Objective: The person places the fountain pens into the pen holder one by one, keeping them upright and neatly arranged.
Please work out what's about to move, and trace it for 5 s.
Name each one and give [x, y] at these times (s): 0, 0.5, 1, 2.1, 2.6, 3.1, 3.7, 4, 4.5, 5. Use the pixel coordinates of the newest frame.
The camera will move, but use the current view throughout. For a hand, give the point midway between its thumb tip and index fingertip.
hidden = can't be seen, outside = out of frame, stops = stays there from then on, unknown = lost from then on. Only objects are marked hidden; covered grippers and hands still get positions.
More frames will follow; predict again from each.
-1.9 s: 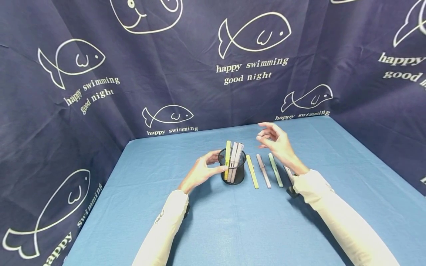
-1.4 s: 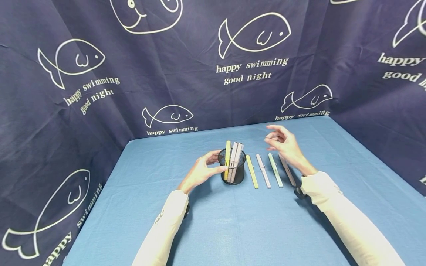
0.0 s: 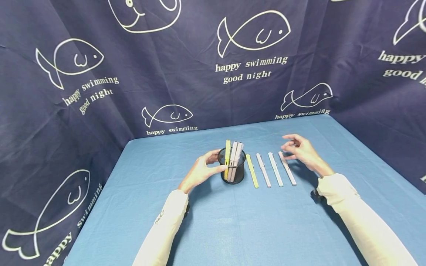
right hand: [287, 143] [290, 145] [292, 150] [289, 155] stops

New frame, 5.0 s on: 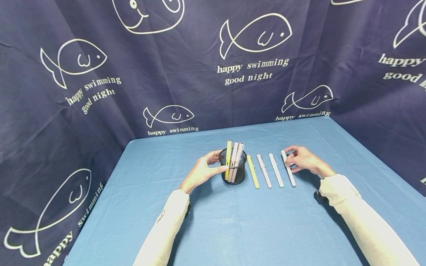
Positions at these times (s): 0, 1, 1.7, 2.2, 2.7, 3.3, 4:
pale lilac fountain pen: [288, 168] [280, 155] [271, 149] [264, 146] [257, 143] [252, 139] [247, 141]
right hand: [289, 157] [284, 143] [275, 137] [269, 132] [262, 129] [259, 126] [255, 129]

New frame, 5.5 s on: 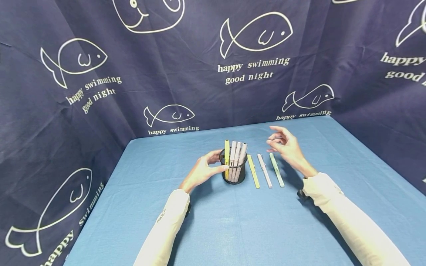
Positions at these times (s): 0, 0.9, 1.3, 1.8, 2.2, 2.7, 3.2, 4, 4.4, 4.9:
right hand: [273, 135] [280, 143] [283, 146] [285, 150] [284, 154] [282, 156] [280, 156] [278, 158] stops

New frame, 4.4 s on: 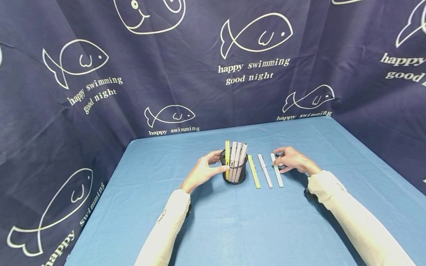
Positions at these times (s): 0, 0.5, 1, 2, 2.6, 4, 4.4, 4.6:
pale mint fountain pen: [277, 170] [276, 170] [277, 169] [275, 153] [267, 143] [250, 139] [246, 142] [244, 144]
right hand: [277, 158] [278, 159] [279, 159] [279, 139] [273, 128] [256, 125] [253, 127] [251, 129]

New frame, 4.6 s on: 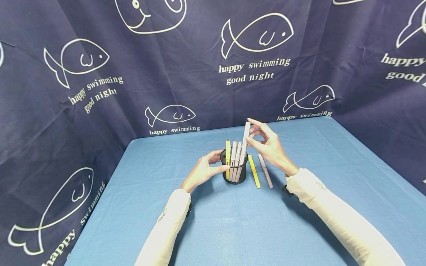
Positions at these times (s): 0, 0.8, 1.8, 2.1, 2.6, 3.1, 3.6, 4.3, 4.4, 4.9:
pale mint fountain pen: [244, 144] [236, 161] stops
right hand: [252, 129] [262, 131] [270, 136] [271, 140] [272, 146] [273, 149] [274, 154] [271, 157] [271, 157] [268, 158]

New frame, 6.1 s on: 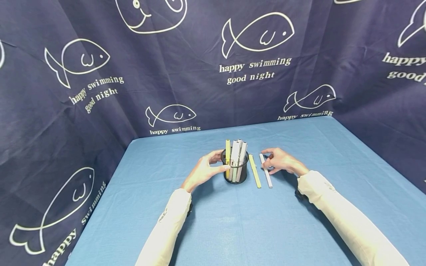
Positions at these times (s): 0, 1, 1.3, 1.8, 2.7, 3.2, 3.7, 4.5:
pale pink fountain pen: [266, 171] [267, 170] [267, 170] [267, 161] [265, 148] [261, 145] [255, 142] [248, 141]
right hand: [266, 160] [268, 159] [268, 158] [270, 150] [270, 135] [266, 132] [261, 129] [255, 129]

